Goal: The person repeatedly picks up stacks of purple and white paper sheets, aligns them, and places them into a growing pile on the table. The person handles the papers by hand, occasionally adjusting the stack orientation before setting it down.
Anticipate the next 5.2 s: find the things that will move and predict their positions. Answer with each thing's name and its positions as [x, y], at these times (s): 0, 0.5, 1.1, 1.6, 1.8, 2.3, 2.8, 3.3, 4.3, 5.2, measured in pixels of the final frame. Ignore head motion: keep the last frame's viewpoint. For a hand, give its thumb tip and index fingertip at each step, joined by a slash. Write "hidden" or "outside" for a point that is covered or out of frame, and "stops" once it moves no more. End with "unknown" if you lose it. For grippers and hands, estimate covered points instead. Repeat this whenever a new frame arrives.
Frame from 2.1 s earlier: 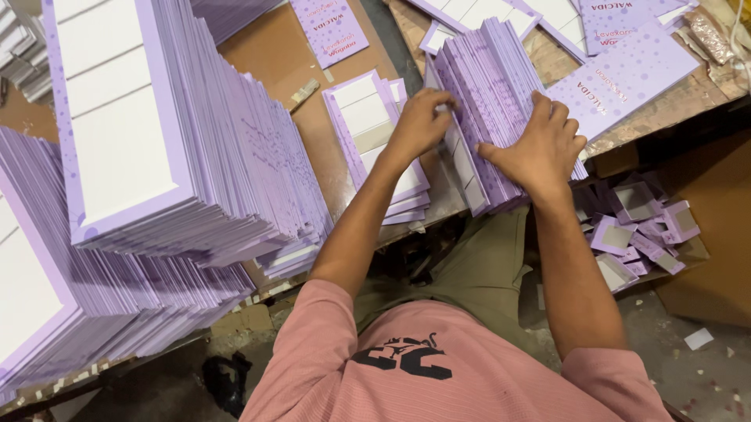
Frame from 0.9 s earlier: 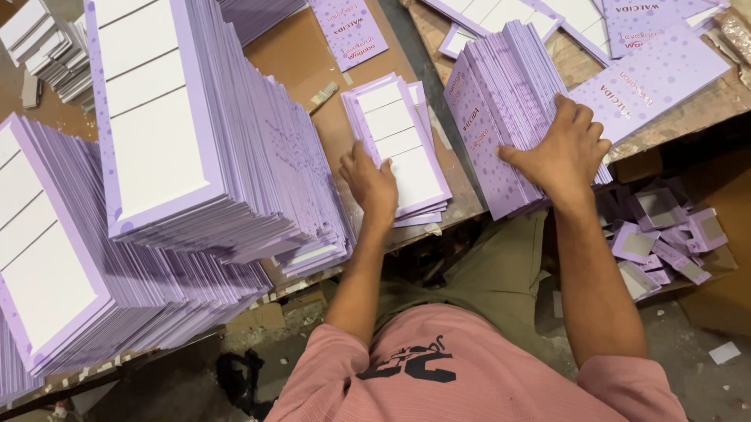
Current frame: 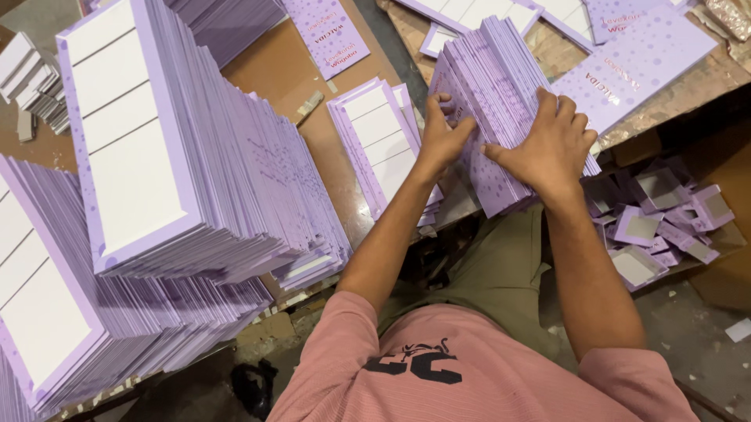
purple and white card: [469, 141] [474, 138] [469, 143] [429, 160] [412, 161] [380, 151] [368, 144] [368, 144] hidden hidden
purple and white card: hidden hidden hidden [468, 137] [468, 137] [468, 137] [470, 138] [437, 90] [387, 134] [387, 134]
left hand: [473, 121]/[448, 97] [481, 109]/[445, 84] [474, 111]/[441, 82] [417, 142]/[391, 115] [401, 147]/[373, 119] [382, 130]/[355, 107] [479, 113]/[435, 94] [423, 86]/[418, 71] [444, 136]/[442, 131] [488, 102]/[467, 98]
right hand: [490, 155]/[550, 93] [488, 153]/[551, 93] [486, 152]/[549, 94] [492, 152]/[550, 92] [493, 152]/[548, 92] [491, 152]/[549, 93] [487, 153]/[549, 94] [485, 150]/[550, 93] [499, 126]/[550, 95] [495, 131]/[551, 95]

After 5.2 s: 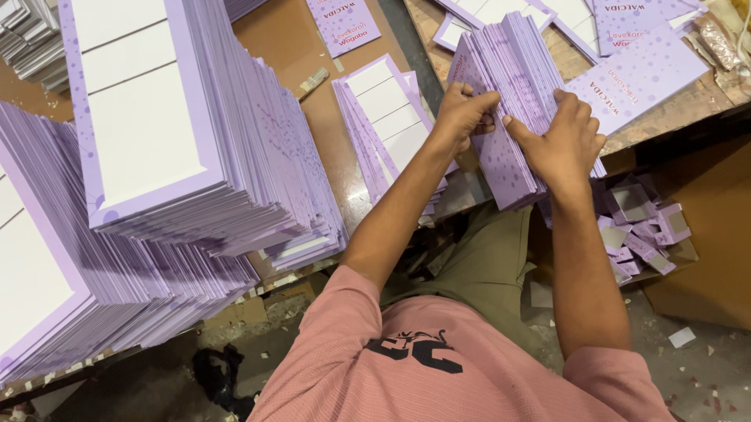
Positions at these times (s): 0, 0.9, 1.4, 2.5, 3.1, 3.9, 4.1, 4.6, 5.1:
purple and white card: [489, 131] [490, 134] [484, 131] [396, 125] [400, 117] [400, 117] [400, 117] [400, 117] hidden
purple and white card: hidden hidden hidden [495, 130] [498, 131] [483, 136] [477, 140] [456, 21] [398, 119]
left hand: [499, 96]/[477, 90] [494, 99]/[475, 75] [481, 122]/[463, 84] [376, 116]/[349, 96] [503, 107]/[469, 72] [471, 119]/[483, 110] [458, 132]/[476, 123] [406, 72]/[402, 64] [382, 125]/[374, 125]

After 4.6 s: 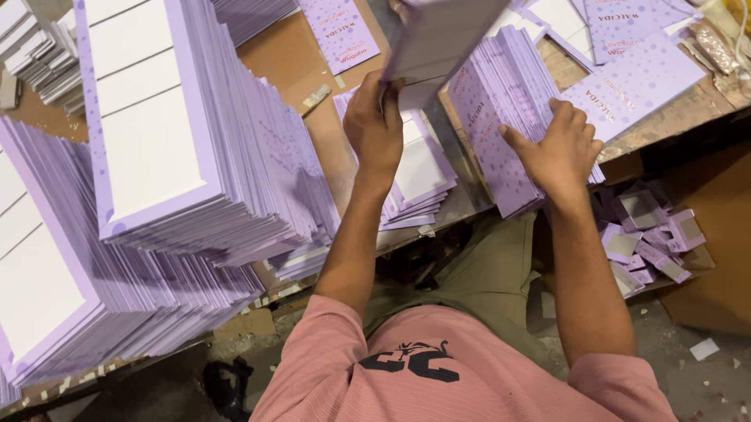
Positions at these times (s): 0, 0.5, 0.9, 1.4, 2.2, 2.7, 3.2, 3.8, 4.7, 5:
purple and white card: [440, 41] [395, 133] [400, 137] [396, 126] [396, 126] [396, 126] [396, 126] hidden hidden hidden
purple and white card: [489, 135] [489, 135] [489, 135] [492, 137] [491, 136] [480, 137] [464, 143] [403, 136] [395, 135] [395, 135]
left hand: [399, 88]/[394, 81] [381, 139]/[374, 140] [395, 132]/[369, 116] [495, 105]/[470, 89] [487, 105]/[470, 92] [479, 104]/[469, 96] [459, 117]/[425, 93] [387, 131]/[358, 108] [483, 137]/[501, 118] [492, 141]/[511, 116]
right hand: [503, 135]/[559, 104] [502, 133]/[559, 102] [505, 131]/[559, 104] [507, 131]/[559, 103] [504, 134]/[565, 104] [495, 143]/[567, 103] [508, 144]/[566, 99] [506, 142]/[562, 105] [515, 129]/[567, 103] [517, 128]/[567, 103]

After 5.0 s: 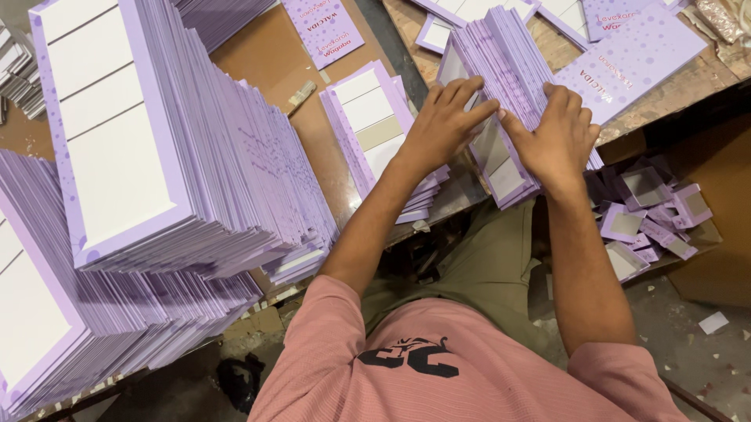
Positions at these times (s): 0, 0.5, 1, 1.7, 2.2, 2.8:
purple and white card: [481, 129] [456, 82] [387, 131] [378, 124] stops
left hand: [476, 130]/[494, 104] [406, 81]/[408, 70] [383, 114]/[371, 90] [474, 117]/[489, 96] [482, 123]/[482, 98] [474, 142]/[462, 128]

